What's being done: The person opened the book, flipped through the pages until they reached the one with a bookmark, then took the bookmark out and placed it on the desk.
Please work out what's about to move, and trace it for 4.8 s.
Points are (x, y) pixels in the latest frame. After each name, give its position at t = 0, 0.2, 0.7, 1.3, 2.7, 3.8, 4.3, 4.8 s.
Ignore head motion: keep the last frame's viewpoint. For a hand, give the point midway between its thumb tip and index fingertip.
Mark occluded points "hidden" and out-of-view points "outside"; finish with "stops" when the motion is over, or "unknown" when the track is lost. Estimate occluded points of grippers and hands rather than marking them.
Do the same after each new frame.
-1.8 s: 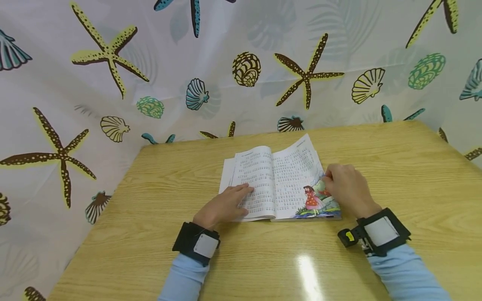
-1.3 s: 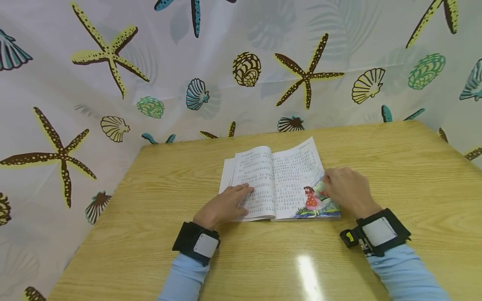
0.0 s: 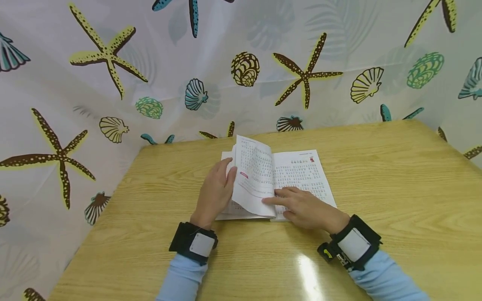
left hand: (237, 164) (241, 173) (251, 194) (251, 196) unknown
right hand: (274, 204) (274, 203) (274, 203) (295, 192) (317, 178) (274, 202) (273, 207) (272, 207)

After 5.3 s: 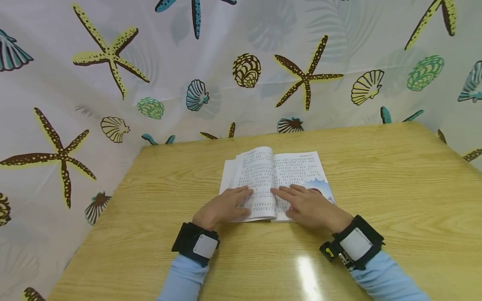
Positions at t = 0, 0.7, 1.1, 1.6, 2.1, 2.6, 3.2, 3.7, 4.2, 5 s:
left hand: (252, 199) (252, 199) (253, 199) (253, 199) (253, 199) (253, 199) (251, 191) (252, 182) (255, 200) (254, 200)
right hand: (279, 198) (314, 187) (319, 185) (319, 189) (320, 182) (302, 175) (275, 203) (277, 202) (306, 188) (319, 185)

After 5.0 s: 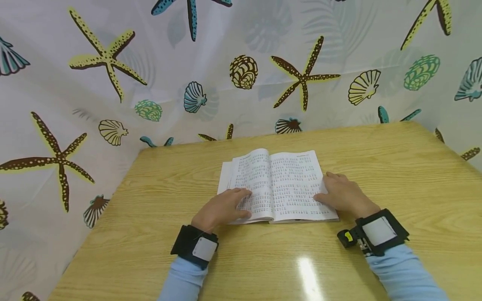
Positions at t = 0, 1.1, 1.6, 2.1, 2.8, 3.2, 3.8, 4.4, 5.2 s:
right hand: (317, 185) (318, 177) (274, 196) (268, 210) (270, 209) (278, 202) (308, 192) (315, 193) (319, 196)

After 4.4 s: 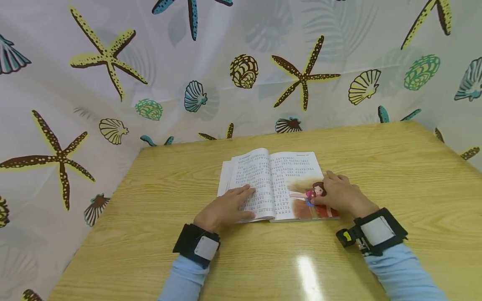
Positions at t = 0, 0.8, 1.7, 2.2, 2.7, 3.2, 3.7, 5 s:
right hand: (315, 192) (319, 195) (319, 180) (319, 178) (287, 178) (276, 204) (275, 204) (292, 196)

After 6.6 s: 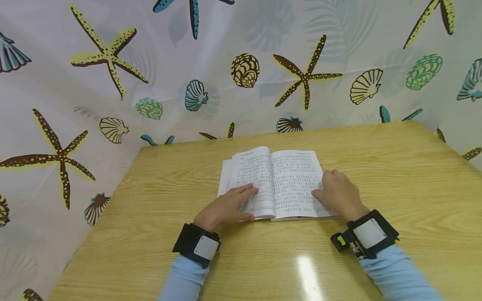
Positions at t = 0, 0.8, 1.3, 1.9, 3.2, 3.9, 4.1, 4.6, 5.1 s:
right hand: (316, 188) (321, 188) (320, 177) (320, 177) (275, 204) (275, 204) (276, 204) (300, 193) (319, 188)

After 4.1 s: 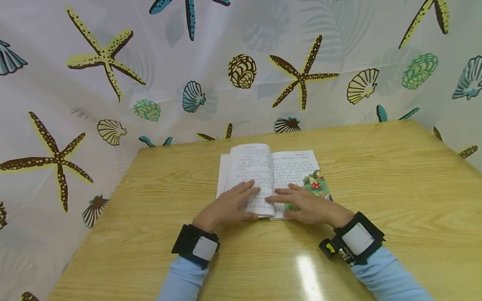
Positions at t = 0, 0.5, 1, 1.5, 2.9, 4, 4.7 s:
right hand: (273, 204) (297, 193) (317, 188) (314, 185) (317, 174) (271, 205) (271, 205)

